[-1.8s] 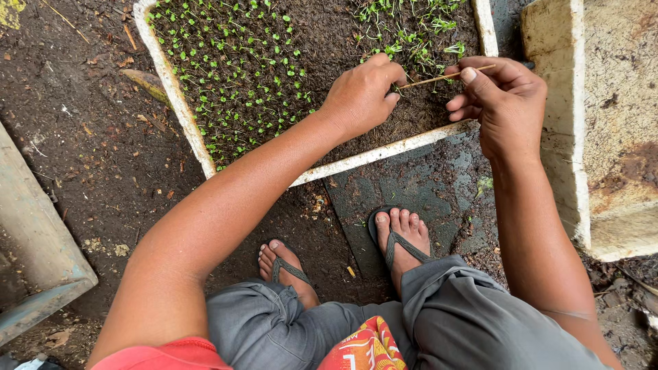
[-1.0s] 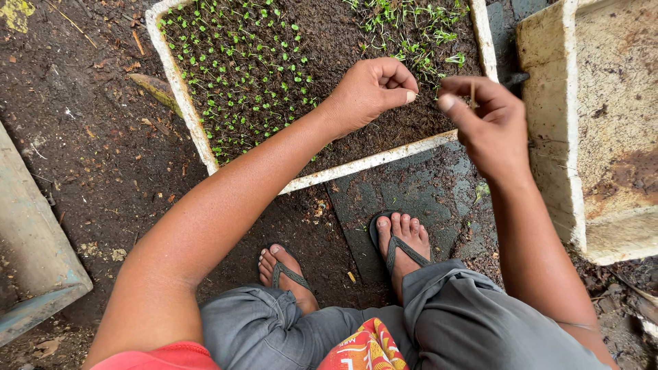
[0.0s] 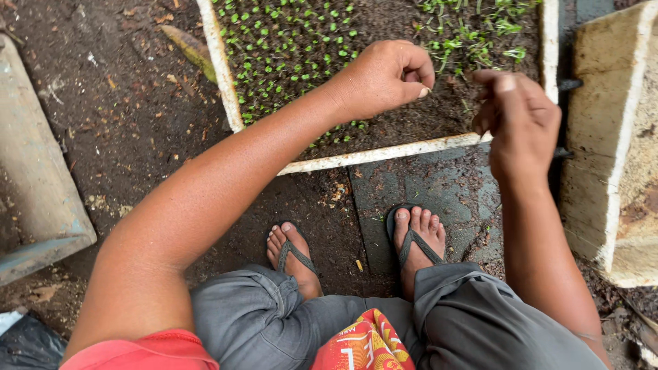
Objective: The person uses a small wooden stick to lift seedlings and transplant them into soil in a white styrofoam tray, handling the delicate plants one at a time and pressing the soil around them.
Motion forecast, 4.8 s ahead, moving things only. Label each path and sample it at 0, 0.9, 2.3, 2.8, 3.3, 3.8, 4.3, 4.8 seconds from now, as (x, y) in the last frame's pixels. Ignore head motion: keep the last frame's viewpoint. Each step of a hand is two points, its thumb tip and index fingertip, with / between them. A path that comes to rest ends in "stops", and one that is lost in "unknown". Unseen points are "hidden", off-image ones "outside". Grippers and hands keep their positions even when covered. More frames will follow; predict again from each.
thin wooden stick: (461, 84) (407, 127) (383, 140) (536, 98) (515, 100) (529, 98) (452, 142) hidden
small green seedling: (430, 91) (362, 142) (365, 140) hidden hidden hidden hidden hidden
small green seedling: hidden hidden hidden hidden (458, 107) (427, 101) (403, 144) (336, 157)
left hand: (422, 91)/(426, 91) (352, 135)/(363, 145) (354, 125)/(369, 126) (421, 90)/(420, 99) (467, 120)/(447, 101) (420, 100)/(423, 104) (393, 134)/(397, 140) (326, 146)/(332, 158)
right hand: (502, 78)/(478, 75) (414, 124)/(414, 117) (387, 138)/(381, 134) (554, 92)/(561, 91) (531, 94)/(536, 93) (550, 91)/(553, 90) (415, 149)/(415, 138) (397, 167)/(396, 180)

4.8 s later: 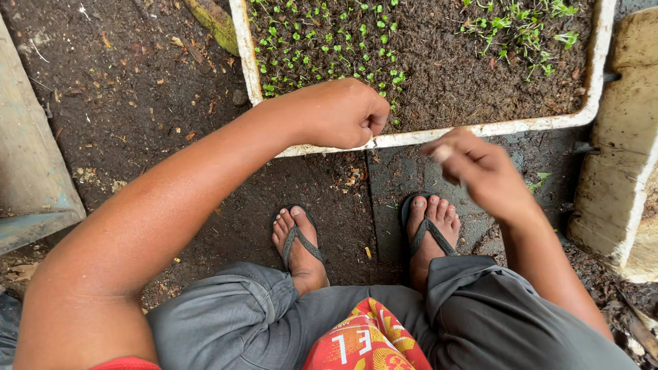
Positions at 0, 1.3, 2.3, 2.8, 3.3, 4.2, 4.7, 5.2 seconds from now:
thin wooden stick: hidden (420, 117) (526, 91) (589, 75) (608, 86) (412, 119) (400, 119) (394, 122)
small green seedling: (373, 139) (388, 125) hidden hidden hidden hidden hidden hidden
small green seedling: hidden hidden hidden hidden (509, 52) (378, 132) stops
left hand: (363, 127)/(368, 139) (383, 114)/(372, 128) (428, 79)/(419, 78) (490, 65)/(489, 58) (499, 52)/(497, 55) (365, 123)/(360, 132) (359, 111)/(355, 123) (361, 116)/(358, 124)
right hand: (438, 154)/(433, 168) (432, 109)/(425, 102) (469, 156)/(470, 161) (622, 72)/(614, 64) (642, 82)/(629, 76) (425, 110)/(420, 104) (414, 112)/(408, 105) (405, 115)/(399, 109)

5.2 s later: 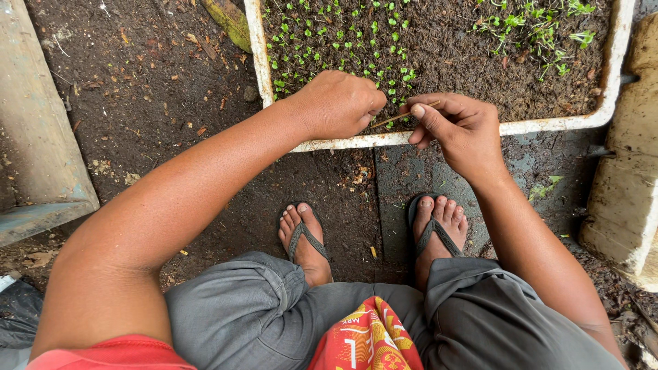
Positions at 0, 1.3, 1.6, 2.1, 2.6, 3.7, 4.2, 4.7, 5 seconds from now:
thin wooden stick: (404, 115) (578, 114) (583, 53) (558, 47) (593, 44) (545, 123) (566, 125) (448, 106) (394, 110)
small green seedling: hidden hidden (497, 46) (492, 52) (493, 57) (498, 118) (451, 98) (351, 125) (365, 124)
left hand: (371, 109)/(367, 118) (476, 59)/(480, 56) (485, 55)/(489, 47) (489, 63)/(484, 50) (473, 58)/(476, 60) (498, 111)/(502, 117) (451, 101)/(455, 105) (343, 120)/(347, 128) (350, 115)/(350, 123)
right hand: (415, 109)/(409, 102) (597, 96)/(594, 88) (606, 53)/(593, 43) (587, 45)/(573, 39) (617, 44)/(607, 38) (499, 122)/(509, 109) (524, 145)/(533, 126) (463, 94)/(448, 80) (400, 108)/(395, 99)

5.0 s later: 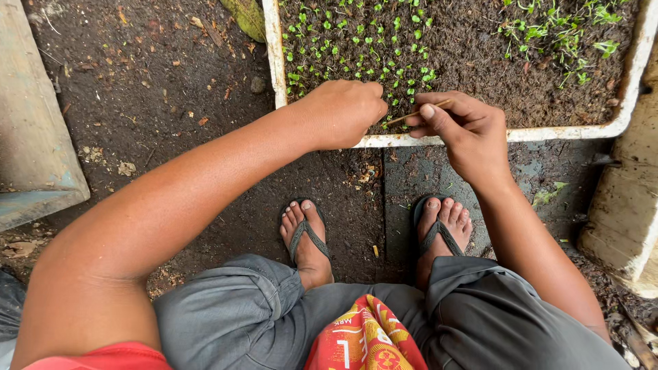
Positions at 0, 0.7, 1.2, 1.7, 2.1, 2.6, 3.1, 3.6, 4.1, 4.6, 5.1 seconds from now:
thin wooden stick: (416, 113) (408, 117) (408, 118) (403, 123) (402, 128) (521, 112) (645, 95) (642, 89) outside (438, 117) (371, 122)
small green seedling: hidden hidden hidden hidden hidden hidden (564, 80) (556, 82) (516, 80) (331, 127) (334, 137)
left hand: (368, 115)/(367, 123) (377, 114)/(371, 119) (374, 116)/(370, 119) (371, 119)/(369, 123) (384, 93)/(388, 99) (486, 83)/(482, 89) (537, 97)/(546, 85) (549, 80)/(548, 85) (502, 74)/(509, 74) (323, 125)/(324, 129) (327, 126)/(331, 129)
right hand: (423, 111)/(418, 102) (414, 113)/(407, 109) (415, 113)/(408, 108) (406, 118)/(399, 120) (401, 129)/(401, 123) (619, 116)/(620, 107) outside outside outside (453, 113)/(451, 105) (383, 119)/(382, 109)

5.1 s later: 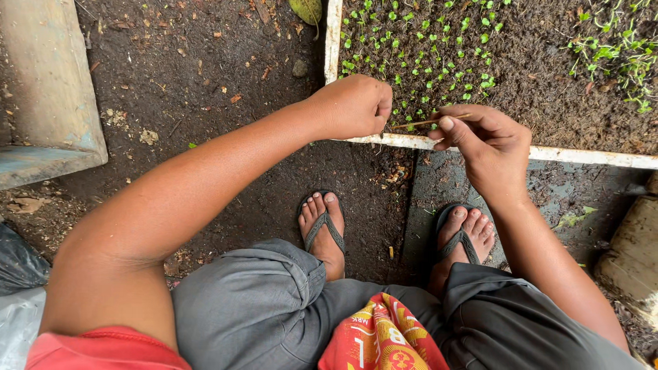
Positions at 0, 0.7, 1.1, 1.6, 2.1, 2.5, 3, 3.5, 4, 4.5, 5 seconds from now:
thin wooden stick: (430, 121) (424, 126) (423, 128) (418, 129) (440, 137) (535, 116) outside outside outside (537, 101) (416, 114)
small green seedling: hidden hidden hidden hidden hidden hidden (569, 71) (568, 72) (547, 74) (418, 85) (375, 125)
left hand: (378, 119)/(381, 123) (380, 119)/(383, 120) (382, 121)/(385, 123) (382, 123)/(381, 125) (422, 84)/(399, 91) (494, 79)/(493, 84) (555, 78)/(559, 61) (556, 80)/(559, 64) (537, 67)/(540, 66) (412, 79)/(414, 79) (357, 118)/(377, 117)
right hand: (444, 120)/(445, 110) (437, 125)/(436, 115) (438, 127)/(437, 120) (432, 127)/(429, 129) (435, 141)/(440, 136) (527, 152)/(524, 153) outside outside outside (558, 104)/(554, 94) (429, 109)/(426, 100)

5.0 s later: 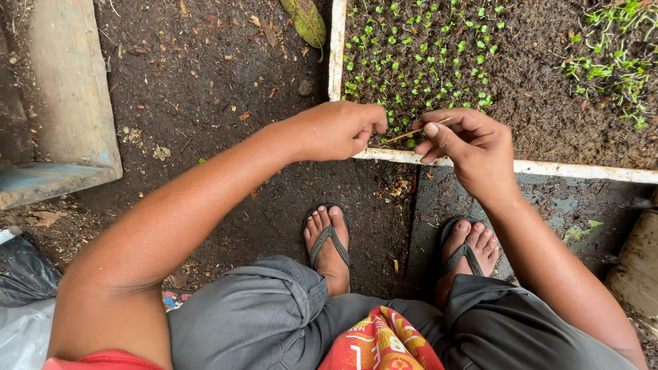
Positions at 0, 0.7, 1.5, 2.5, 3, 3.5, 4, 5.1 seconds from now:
thin wooden stick: (415, 131) (410, 131) (397, 139) hidden hidden hidden hidden hidden
white styrofoam tray of soil and seedlings: (506, 70) (506, 70) (506, 70) (506, 70) (523, 38) (524, 36) (530, 40) (542, 26)
left hand: (359, 134)/(378, 133) (367, 130)/(384, 127) (378, 120)/(384, 116) (311, 38)/(299, 48) (299, 70)/(301, 77) (316, 91)/(336, 99) outside/(345, 22) (395, 67)/(396, 70)
right hand: (428, 126)/(425, 118) (423, 125)/(420, 118) (407, 136)/(402, 134) unknown

